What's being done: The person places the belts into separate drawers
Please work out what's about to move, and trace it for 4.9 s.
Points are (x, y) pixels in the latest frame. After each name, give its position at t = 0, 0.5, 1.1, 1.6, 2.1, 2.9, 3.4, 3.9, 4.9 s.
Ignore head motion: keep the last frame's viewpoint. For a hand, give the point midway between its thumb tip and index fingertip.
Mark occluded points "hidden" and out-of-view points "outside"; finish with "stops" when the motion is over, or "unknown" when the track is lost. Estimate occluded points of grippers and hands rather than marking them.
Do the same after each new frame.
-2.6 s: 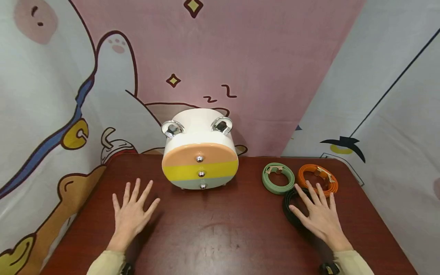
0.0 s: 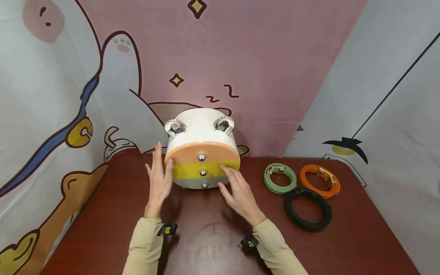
peach-orange drawer with silver knob: (201, 154) (201, 154) (201, 154) (202, 153) (202, 153) (201, 158) (201, 161) (201, 165) (201, 171)
left hand: (170, 151) (172, 131) (185, 123) (186, 127) stops
right hand: (225, 175) (216, 163) (207, 160) (204, 160) (204, 159) (204, 168) (204, 174) (205, 178) (205, 189)

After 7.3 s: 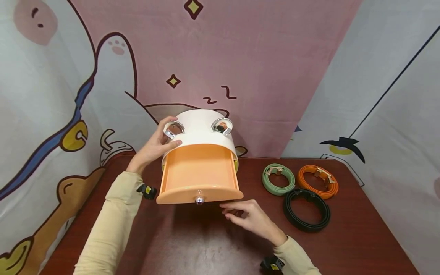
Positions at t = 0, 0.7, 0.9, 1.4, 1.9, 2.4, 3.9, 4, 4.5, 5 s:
coiled green belt: (278, 179) (278, 179) (278, 179) (278, 179) (278, 179) (278, 179) (278, 179) (277, 179) (270, 178) (262, 181)
right hand: (228, 213) (245, 204) (249, 200) (258, 191) (268, 184) (277, 178) (293, 170) (292, 171) (287, 174) (275, 173)

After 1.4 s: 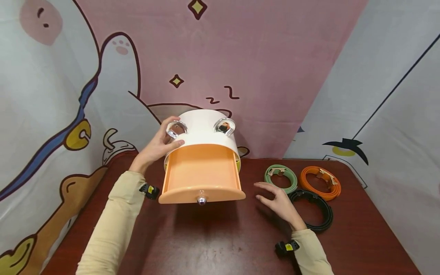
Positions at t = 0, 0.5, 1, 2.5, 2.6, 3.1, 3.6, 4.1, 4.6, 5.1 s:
coiled green belt: (280, 179) (280, 179) (280, 179) (280, 179) (280, 179) (273, 179) (265, 181) (260, 183) (257, 184) (258, 187)
right hand: (260, 191) (270, 185) (279, 178) (295, 171) (295, 172) (289, 175) (278, 174) (272, 173) stops

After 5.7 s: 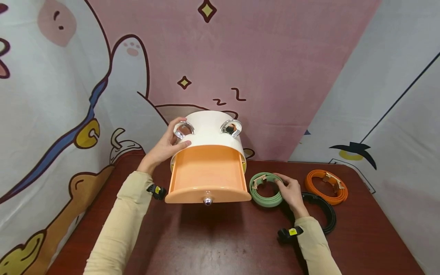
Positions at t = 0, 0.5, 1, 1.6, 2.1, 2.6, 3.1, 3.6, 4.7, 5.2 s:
coiled green belt: (266, 189) (269, 189) (269, 187) (271, 183) (271, 180) (272, 178) (272, 175) (270, 173) (250, 168) (238, 167)
right hand: (279, 177) (282, 177) (284, 174) (287, 170) (287, 165) (289, 162) (289, 159) (287, 156) (262, 149) (249, 151)

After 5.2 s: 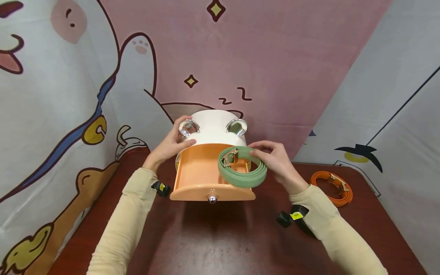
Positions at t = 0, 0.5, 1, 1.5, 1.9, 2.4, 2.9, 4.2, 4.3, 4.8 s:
coiled green belt: (243, 167) (231, 166) (224, 166) (217, 168) stops
right hand: (254, 150) (247, 152) (239, 151) (230, 153) (230, 153) (236, 156) (240, 163) (250, 184) (251, 184) (246, 195)

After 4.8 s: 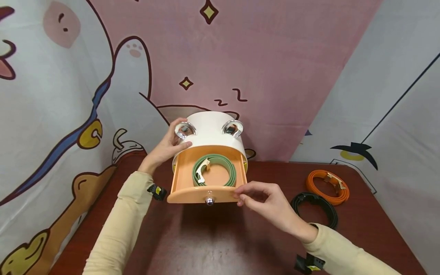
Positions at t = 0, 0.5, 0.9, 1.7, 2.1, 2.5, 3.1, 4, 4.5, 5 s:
peach-orange drawer with silver knob: (210, 189) (210, 189) (210, 189) (210, 189) (209, 189) (209, 189) (209, 185) (208, 180) (208, 178) (208, 175)
right hand: (242, 196) (230, 207) (223, 212) (211, 210) (211, 204) (210, 203) (208, 198) (208, 193) (208, 190) (208, 187)

